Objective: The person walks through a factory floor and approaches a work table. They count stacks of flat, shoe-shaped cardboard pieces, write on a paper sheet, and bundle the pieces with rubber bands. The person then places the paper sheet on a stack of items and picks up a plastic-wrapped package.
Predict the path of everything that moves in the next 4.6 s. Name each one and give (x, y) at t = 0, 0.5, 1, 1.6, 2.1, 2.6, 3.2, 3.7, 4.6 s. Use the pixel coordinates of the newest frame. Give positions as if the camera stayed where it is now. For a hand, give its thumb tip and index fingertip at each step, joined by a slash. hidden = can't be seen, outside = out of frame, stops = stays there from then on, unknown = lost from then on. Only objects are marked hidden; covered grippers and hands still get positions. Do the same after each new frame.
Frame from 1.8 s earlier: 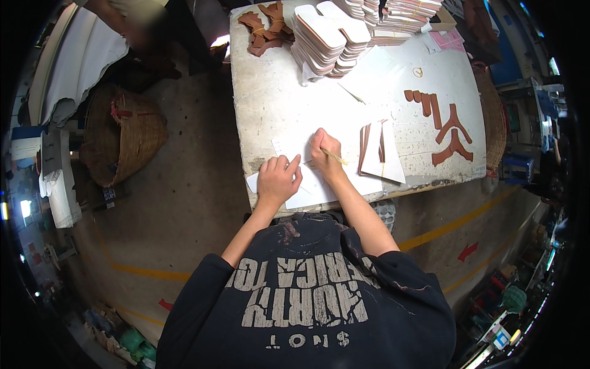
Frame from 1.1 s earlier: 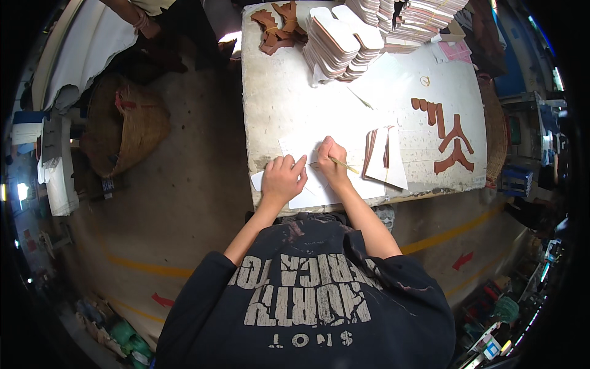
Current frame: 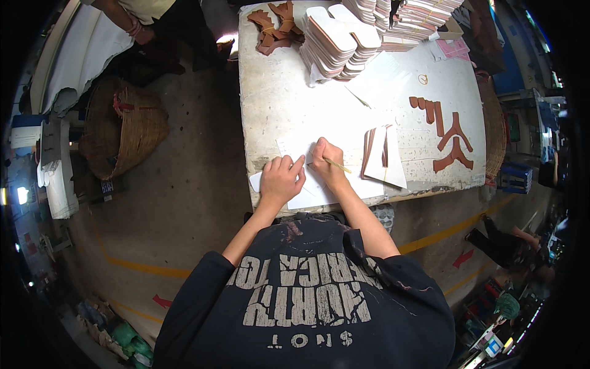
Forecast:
yellow pen: (336, 164) (336, 163) (336, 156) (336, 157) (342, 166) (345, 161) (376, 55) (393, 99) (338, 58)
bundle of white shoe-shaped cardboard pieces: (340, 30) (340, 30) (340, 30) (340, 30) (340, 30) (340, 30) (337, 30) (350, 69) (329, 95)
bundle of white shoe-shaped cardboard pieces: hidden hidden hidden hidden hidden hidden (328, 57) (328, 57) (328, 40)
right hand: (319, 139)/(319, 152) (321, 138)/(320, 151) (320, 130)/(318, 143) (321, 131)/(319, 143) (325, 139)/(321, 152) (324, 137)/(321, 151) (361, 32)/(385, 44) (373, 71)/(389, 73) (336, 35)/(328, 23)

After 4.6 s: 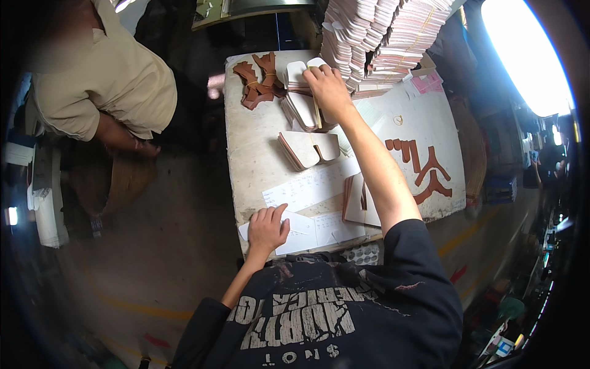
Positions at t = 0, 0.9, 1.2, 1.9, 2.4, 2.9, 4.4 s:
yellow pen: (317, 111) (333, 249) (341, 268) (340, 259) (345, 260) (346, 264) (359, 211)
bundle of white shoe-shaped cardboard pieces: (308, 92) (286, 209) (290, 224) (296, 224) (296, 230) (298, 236) (319, 187)
left hand: (286, 220)/(285, 206) (296, 223)/(287, 204) (302, 250)/(286, 212) (308, 251)/(290, 210) (307, 262)/(289, 212) (304, 268)/(287, 215) (284, 225)/(273, 199)
right hand: (315, 87)/(307, 76) (301, 235)/(318, 221) (306, 250)/(325, 234) (305, 248)/(328, 227) (308, 253)/(327, 228) (311, 249)/(330, 233) (327, 194)/(349, 175)

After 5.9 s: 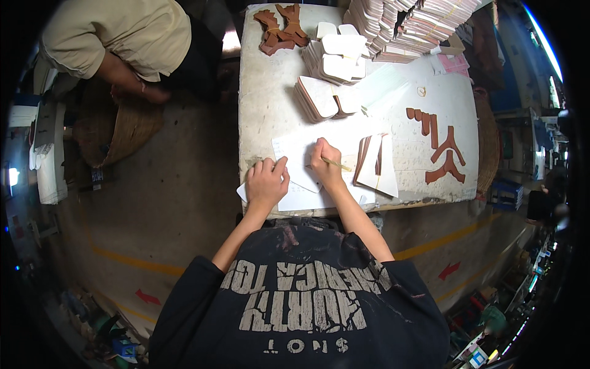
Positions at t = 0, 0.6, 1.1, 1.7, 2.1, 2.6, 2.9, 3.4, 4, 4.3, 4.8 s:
yellow pen: (335, 163) (335, 165) (338, 164) (352, 164) (353, 205) (351, 202) (351, 194) (339, 195) stops
left hand: (283, 170)/(284, 160) (283, 170)/(284, 160) (283, 170)/(284, 160) (283, 169)/(284, 159) (287, 170)/(283, 158) (295, 176)/(284, 157) (301, 180)/(285, 158) stops
right hand: (317, 141)/(315, 153) (318, 140)/(317, 153) (320, 140)/(318, 152) (331, 141)/(324, 157) (334, 178)/(327, 190) (327, 176)/(325, 188) (325, 171)/(327, 182) (321, 170)/(318, 179) (318, 171)/(318, 180) (319, 170)/(319, 179) (323, 169)/(322, 180)

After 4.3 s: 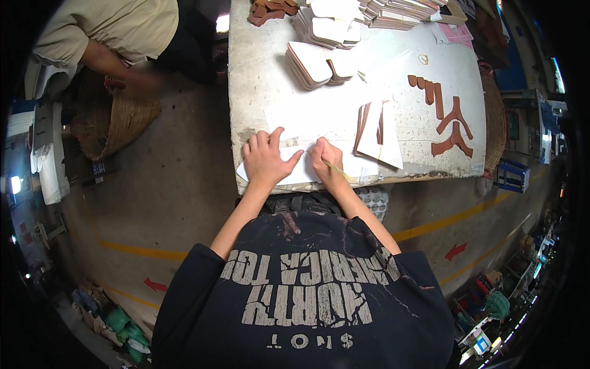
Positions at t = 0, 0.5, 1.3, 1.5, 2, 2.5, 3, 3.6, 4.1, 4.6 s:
yellow pen: (335, 168) (339, 168) (339, 167) (341, 167) (348, 174) stops

